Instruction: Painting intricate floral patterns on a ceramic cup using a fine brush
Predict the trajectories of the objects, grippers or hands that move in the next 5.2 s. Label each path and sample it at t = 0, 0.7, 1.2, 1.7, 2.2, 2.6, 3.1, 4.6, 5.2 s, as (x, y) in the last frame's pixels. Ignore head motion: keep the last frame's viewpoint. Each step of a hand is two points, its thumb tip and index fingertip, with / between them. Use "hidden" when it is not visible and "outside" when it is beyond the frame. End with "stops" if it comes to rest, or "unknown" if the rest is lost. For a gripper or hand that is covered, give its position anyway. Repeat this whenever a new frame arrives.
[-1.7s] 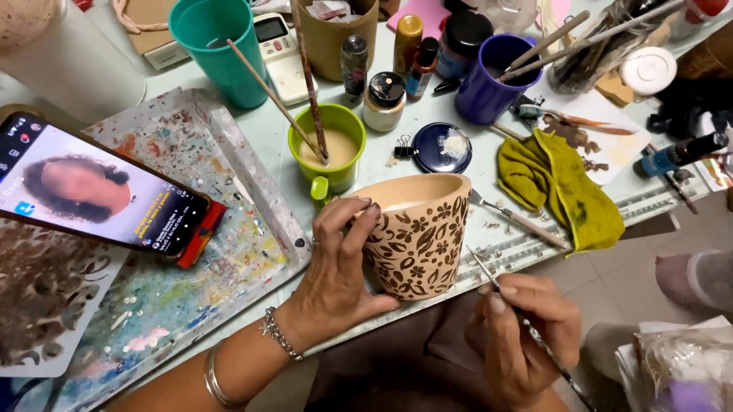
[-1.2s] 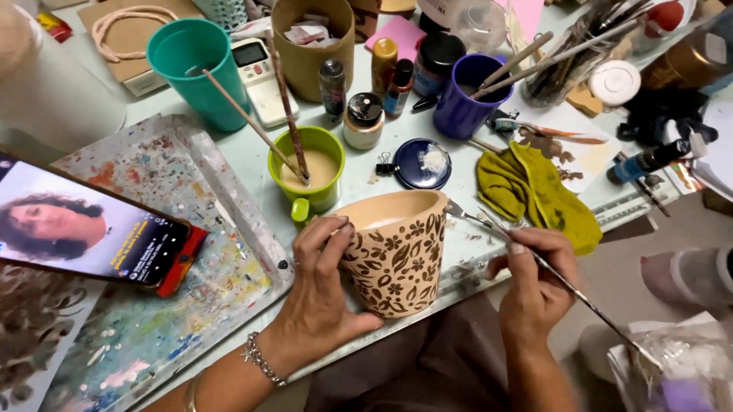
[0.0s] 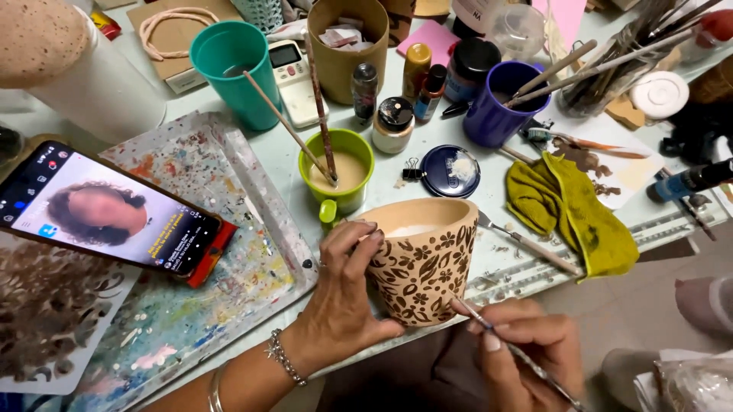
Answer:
long fine paintbrush with dark speckled handle: (530, 365) (506, 363) (506, 356) (508, 350) (506, 349) (507, 350) (507, 353) (501, 361) (495, 363)
right hand: (493, 339)/(503, 337) (466, 324)/(478, 327) (468, 323)/(475, 322) (470, 316)/(472, 314) (470, 316)/(472, 314) (469, 315)/(474, 312) (470, 316)/(473, 315) (462, 328)/(465, 322) (456, 326)/(457, 325)

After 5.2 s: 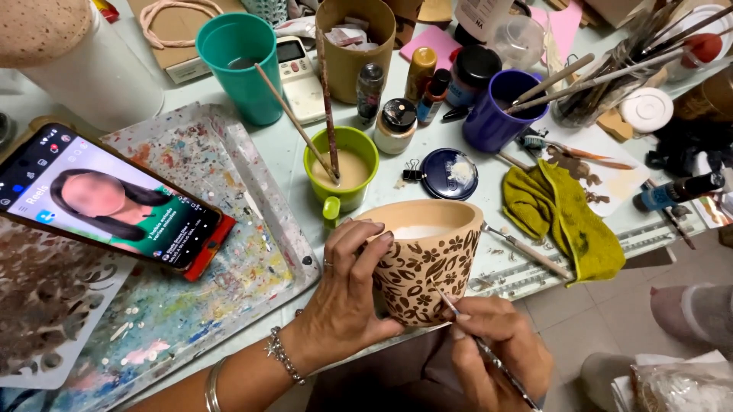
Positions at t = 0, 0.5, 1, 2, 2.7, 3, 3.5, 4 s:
beige ceramic cup with brown floral pattern: (424, 265) (424, 265) (425, 265) (425, 238) (448, 258) (440, 242) (438, 223) (435, 235)
long fine paintbrush with dark speckled handle: (498, 365) (496, 364) (497, 365) (516, 369) (551, 347) (546, 343) (520, 358) (490, 382)
left hand: (409, 317)/(387, 242) (409, 314)/(386, 241) (404, 314)/(386, 240) (427, 324)/(369, 236) (397, 298)/(385, 261) (401, 305)/(403, 237) (403, 298)/(390, 268) (411, 313)/(402, 269)
right hand: (460, 329)/(461, 327) (458, 329)/(457, 329) (456, 330)/(456, 330) (498, 349)/(515, 318) (534, 318)/(560, 293) (531, 313)/(553, 280) (502, 345)/(517, 337) (461, 357)/(469, 357)

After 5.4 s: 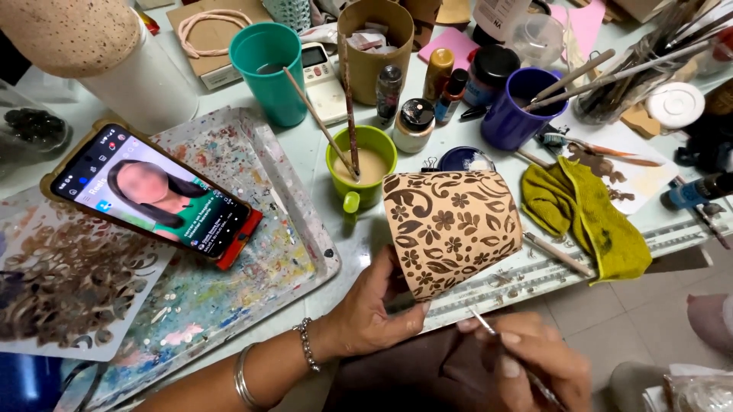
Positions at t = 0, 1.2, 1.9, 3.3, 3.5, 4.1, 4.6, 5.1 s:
beige ceramic cup with brown floral pattern: (451, 231) (431, 241) (447, 244) (439, 231) (431, 236) (422, 244) (417, 241) (416, 243)
long fine paintbrush with dark speckled handle: (534, 381) (561, 251) (587, 321) (560, 357) (554, 366) (530, 366) (510, 367) (511, 367)
left hand: (428, 306)/(423, 241) (389, 307)/(391, 257) (409, 310)/(403, 273) (420, 308)/(413, 229) (423, 314)/(423, 242) (423, 324)/(435, 270) (423, 319)/(434, 278) (427, 324)/(435, 298)
right hand: (508, 361)/(511, 341) (511, 228)/(508, 227) (547, 261)/(557, 251) (524, 327)/(537, 325) (511, 333)/(521, 335) (479, 332)/(501, 339) (462, 328)/(480, 334) (461, 329)/(484, 337)

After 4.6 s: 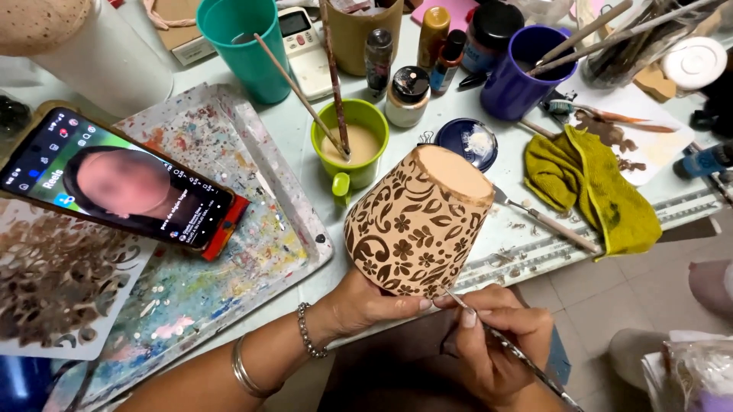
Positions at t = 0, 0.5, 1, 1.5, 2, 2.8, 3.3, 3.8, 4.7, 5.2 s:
long fine paintbrush with dark speckled handle: (522, 357) (523, 357) (519, 361) (595, 322) (567, 283) (521, 347) (511, 348) (510, 350) (506, 352) (517, 347)
left hand: (427, 305)/(437, 260) (432, 310)/(440, 282) (426, 310)/(435, 264) (425, 306)/(425, 238) (424, 302)/(426, 236) (424, 304)/(430, 252) (424, 304)/(428, 253) (425, 306)/(434, 260) (425, 303)/(431, 257) (426, 305)/(435, 262)
right hand: (469, 315)/(489, 321) (468, 317)/(493, 325) (467, 322)/(491, 333) (526, 272)/(539, 281) (504, 246)/(505, 248) (467, 308)/(484, 316) (459, 307)/(474, 316) (458, 308)/(474, 320) (450, 311)/(467, 319) (460, 304)/(473, 310)

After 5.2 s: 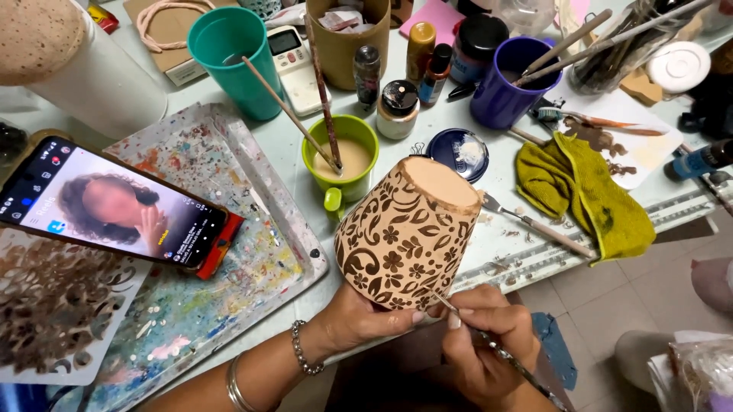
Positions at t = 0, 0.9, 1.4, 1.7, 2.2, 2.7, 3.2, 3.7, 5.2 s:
beige ceramic cup with brown floral pattern: (405, 233) (406, 233) (407, 232) (407, 233) (421, 235) (430, 237) (438, 244) (439, 264) (435, 264)
long fine paintbrush with dark speckled handle: (510, 358) (518, 348) (522, 345) (528, 347) (556, 347) (547, 351) (591, 352) (536, 385) (531, 375)
left hand: (420, 318)/(428, 273) (420, 317)/(429, 270) (421, 316)/(434, 270) (423, 317)/(433, 266) (416, 316)/(418, 237) (411, 309)/(411, 239) (392, 295)/(402, 224) (386, 280)/(402, 256) (390, 278)/(402, 255)
right hand: (452, 316)/(465, 322) (465, 307)/(476, 315) (469, 304)/(482, 310) (473, 305)/(486, 311) (503, 311)/(521, 314) (488, 309)/(505, 314) (546, 322)/(561, 317) (489, 352)/(502, 351) (473, 335)/(490, 337)

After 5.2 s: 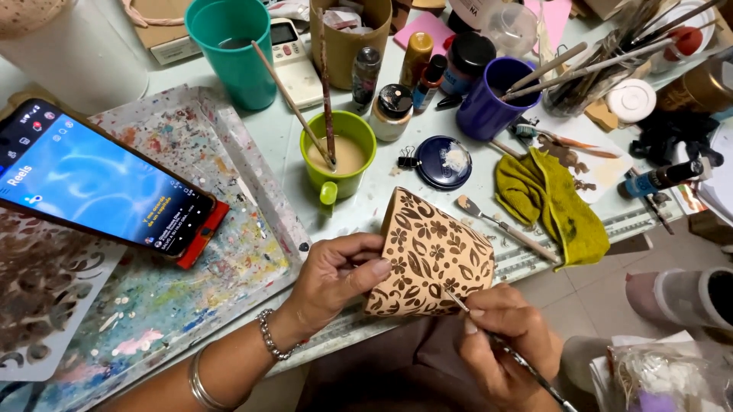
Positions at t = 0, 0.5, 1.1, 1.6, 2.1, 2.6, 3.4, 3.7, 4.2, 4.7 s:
beige ceramic cup with brown floral pattern: (428, 257) (428, 257) (428, 257) (429, 257) (409, 255) (416, 261) (417, 264) (417, 265) (419, 264) (422, 257)
long fine paintbrush with dark speckled handle: (519, 358) (520, 362) (523, 366) (524, 368) (594, 283) (547, 241) (563, 377) (562, 376) (557, 366) (550, 367)
left hand: (386, 269)/(396, 248) (386, 269)/(396, 246) (387, 269)/(399, 250) (388, 269)/(401, 249) (359, 249)/(371, 240) (365, 257)/(370, 257) (374, 258)/(371, 263) (374, 258)/(371, 263) (374, 257)/(372, 261) (375, 256)/(377, 250)
right hand: (466, 323)/(482, 324) (470, 321)/(484, 332) (469, 324)/(478, 334) (470, 327)/(480, 337) (531, 239)/(528, 242) (491, 216)/(490, 218) (526, 351)/(542, 356) (518, 349)/(528, 353) (521, 344)/(533, 346) (516, 338)/(528, 340)

